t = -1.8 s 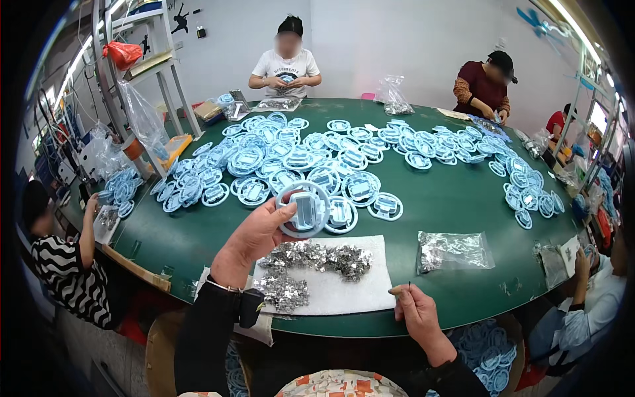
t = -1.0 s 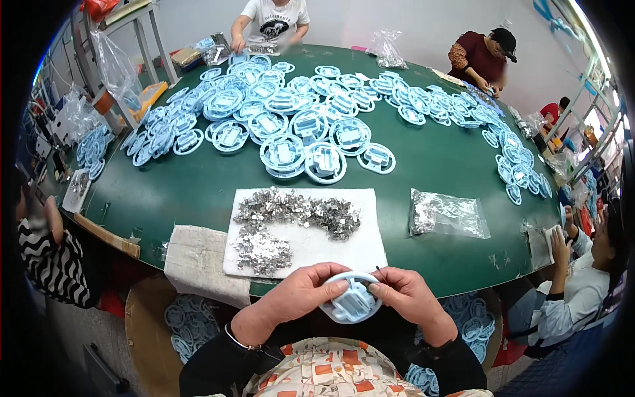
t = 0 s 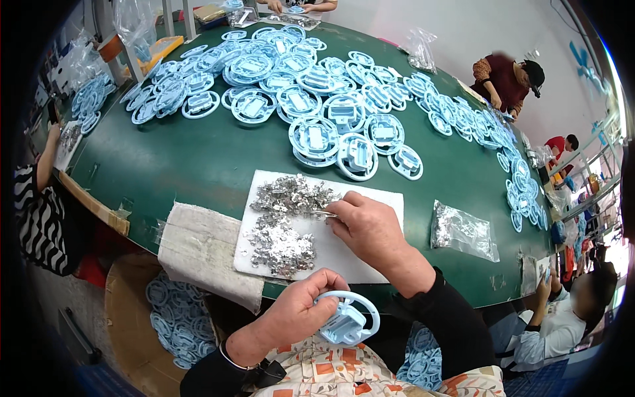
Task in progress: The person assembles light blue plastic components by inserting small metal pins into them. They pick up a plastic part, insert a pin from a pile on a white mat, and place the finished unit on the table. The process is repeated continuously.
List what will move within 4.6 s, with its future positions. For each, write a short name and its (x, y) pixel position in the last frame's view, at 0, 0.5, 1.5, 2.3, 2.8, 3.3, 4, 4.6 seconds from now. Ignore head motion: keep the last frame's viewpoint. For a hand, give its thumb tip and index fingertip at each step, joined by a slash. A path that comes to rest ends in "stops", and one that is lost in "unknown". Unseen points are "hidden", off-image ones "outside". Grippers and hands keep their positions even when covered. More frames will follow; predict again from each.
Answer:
light blue plastic ring housing: (345, 318) (333, 314) (366, 315) (360, 294) (360, 296) (360, 295) (367, 299) (349, 292)
thin metal pick tool: (325, 213) (350, 228) (401, 257) (388, 284) (389, 278) (391, 278) (395, 277) (401, 281)
small silver metal contact: hidden (336, 235) (374, 266) (375, 282) hidden hidden hidden hidden
left hand: (333, 303)/(345, 293) (325, 263)/(338, 268) (372, 273)/(374, 272) (362, 275)/(364, 266) (366, 279)/(362, 267) (359, 273)/(361, 266) (364, 276)/(374, 267) (349, 272)/(370, 264)
right hand: (332, 222)/(335, 216) (346, 238)/(349, 235) (385, 276)/(383, 270) (391, 291)/(393, 285) (393, 289)/(392, 279) (394, 298)/(386, 277) (394, 290)/(384, 280) (392, 298)/(387, 279)

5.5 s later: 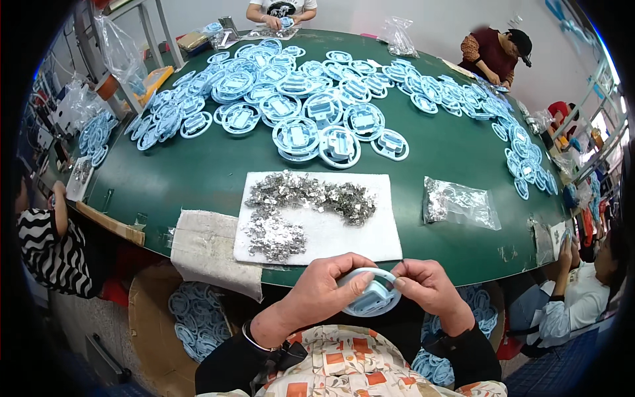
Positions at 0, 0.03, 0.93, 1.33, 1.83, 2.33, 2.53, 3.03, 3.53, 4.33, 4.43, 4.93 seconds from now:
light blue plastic ring housing: (369, 292) (365, 290) (337, 288) (335, 287) (337, 281) (339, 282) (338, 282) (337, 281) (350, 282) (360, 276) stops
thin metal pick tool: (401, 262) (398, 261) (303, 201) (338, 220) (336, 231) (372, 215) (369, 215) (371, 218) (372, 245) (401, 246) (398, 250) (372, 262)
small silver metal contact: hidden hidden hidden hidden hidden hidden hidden (364, 223) (365, 256) (385, 260) (383, 260) (370, 266)
left hand: (363, 271)/(365, 258) (360, 270)/(363, 261) (337, 269)/(339, 269) (321, 252)/(334, 257) (323, 249)/(334, 252) (326, 254)/(335, 254) (324, 253)/(333, 253) (324, 253)/(333, 252) (360, 259)/(356, 257) (353, 248)/(361, 245) stops
right hand: (397, 276)/(390, 281) (392, 272)/(386, 277) (311, 212)/(312, 206) (348, 232)/(348, 226) (348, 233)/(346, 226) (370, 230)/(374, 220) (372, 228)/(376, 223) (371, 230)/(373, 224) (375, 259)/(375, 251) (390, 260)/(391, 260) (388, 262)/(389, 262) (379, 272)/(385, 265)

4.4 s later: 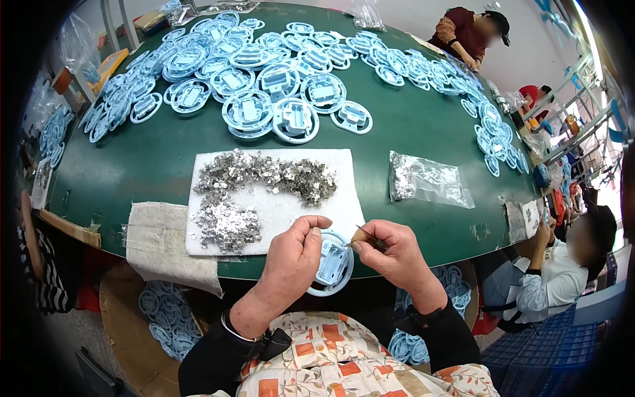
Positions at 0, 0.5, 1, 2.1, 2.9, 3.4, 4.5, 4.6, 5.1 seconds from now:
light blue plastic ring housing: (326, 262) (324, 264) (328, 264) (298, 253) (300, 277) (280, 299) (296, 282) (297, 283) (306, 273)
thin metal pick tool: (366, 233) (338, 247) (363, 235) (345, 233) (356, 240) (266, 222) hidden hidden (339, 214)
small silver metal contact: (349, 245) (336, 251) hidden hidden hidden hidden hidden hidden hidden
small silver metal contact: hidden hidden hidden hidden hidden hidden (294, 234) (295, 234) (318, 236)
left hand: (315, 232)/(325, 228) (316, 233)/(325, 230) (309, 236)/(323, 227) (292, 237)/(321, 233) (281, 267)/(291, 253) (269, 280)/(279, 276) (284, 236)/(297, 241) (286, 236)/(299, 241) (308, 243)/(310, 241)
right hand: (355, 247)/(357, 246) (346, 258)/(352, 250) (352, 246)/(351, 243) (324, 246)/(327, 243) (336, 248)/(327, 239) (275, 231)/(272, 222) (303, 240)/(299, 232) (304, 239)/(301, 231) (325, 238)/(325, 236)

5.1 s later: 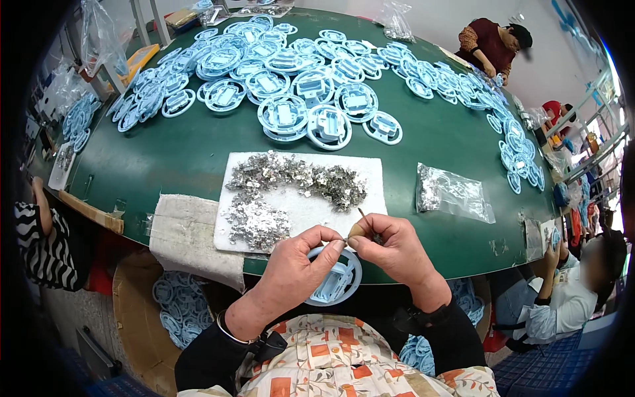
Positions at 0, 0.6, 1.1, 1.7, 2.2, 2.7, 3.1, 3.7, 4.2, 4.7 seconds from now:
light blue plastic ring housing: (330, 275) (326, 261) (325, 260) (326, 261) (326, 260) (327, 261) (327, 262) (326, 262) (325, 259) (349, 277)
thin metal pick tool: (366, 220) (346, 249) (332, 251) (336, 253) (339, 255) hidden hidden hidden (331, 240) (368, 237)
small silver metal contact: (345, 240) (334, 247) hidden hidden hidden hidden hidden hidden hidden hidden
left hand: (335, 246)/(336, 244) (321, 229)/(325, 224) (321, 228)/(325, 221) (318, 231)/(322, 225) (319, 230)/(322, 225) (318, 230)/(321, 225) (318, 230)/(322, 225) (319, 229)/(324, 224) (313, 227)/(321, 220) (330, 262)/(345, 236)
right hand: (352, 242)/(352, 241) (342, 251)/(346, 247) (342, 251)/(339, 243) (350, 261)/(338, 243) (345, 263)/(334, 238) (358, 260)/(344, 243) (368, 263)/(345, 243) (364, 261)/(349, 249) (358, 250)/(358, 241) (369, 248)/(357, 250)

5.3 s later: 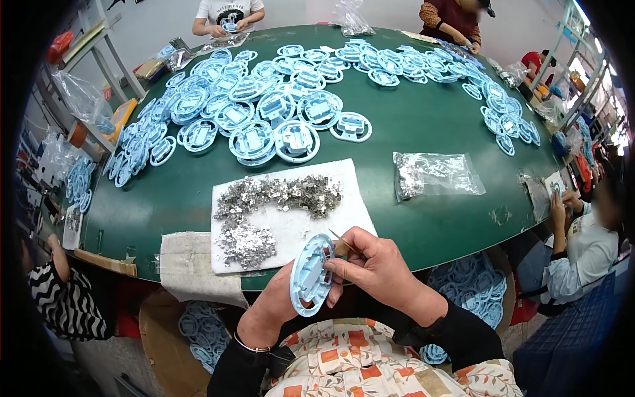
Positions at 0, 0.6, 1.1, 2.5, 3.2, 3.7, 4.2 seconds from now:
light blue plastic ring housing: (313, 275) (210, 316) hidden hidden hidden hidden hidden
light blue plastic ring housing: (296, 141) (296, 141) (296, 141) (374, 272) (306, 294) (322, 286) (328, 263)
thin metal pick tool: (342, 241) (382, 214) (383, 223) (408, 243) (304, 227) (340, 235) (384, 227)
small silver metal contact: hidden hidden hidden hidden hidden (321, 249) (360, 244)
left hand: (307, 265)/(336, 250) (190, 298)/(238, 282) (152, 327)/(156, 322) (366, 299)/(385, 246) (290, 269)/(302, 267) (316, 253)/(322, 254) (309, 238)/(321, 232)
right hand: (330, 266)/(340, 256) (383, 225)/(375, 231) (380, 232)/(375, 234) (389, 258)/(378, 250) (312, 238)/(313, 230) (331, 254)/(331, 246) (367, 249)/(364, 248)

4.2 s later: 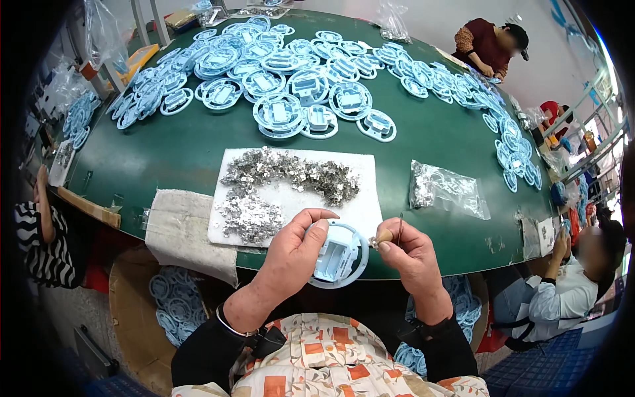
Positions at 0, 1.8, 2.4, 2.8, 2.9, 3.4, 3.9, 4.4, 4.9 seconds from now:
light blue plastic ring housing: (335, 254) (345, 250) (347, 249) (349, 250) (349, 250) (350, 250) (349, 250) (349, 250) (356, 256)
thin metal pick tool: (400, 229) (367, 234) hidden hidden hidden hidden hidden hidden (382, 228)
small silver metal contact: (373, 241) (359, 236) hidden hidden hidden hidden hidden hidden hidden
left hand: (325, 224)/(336, 221) (351, 244)/(345, 224) (352, 241)/(346, 224) (352, 239)/(345, 223) (353, 239)/(346, 224) (351, 239)/(344, 222) (353, 240)/(345, 223) (353, 241)/(345, 225) (354, 247)/(352, 222)
right hand: (379, 247)/(376, 246) (372, 243)/(376, 237) (371, 249)/(364, 229) (379, 251)/(370, 230) (383, 252)/(372, 230) (388, 259)/(376, 239) (389, 258)/(377, 240) (388, 254)/(376, 239) (382, 241)/(376, 244)

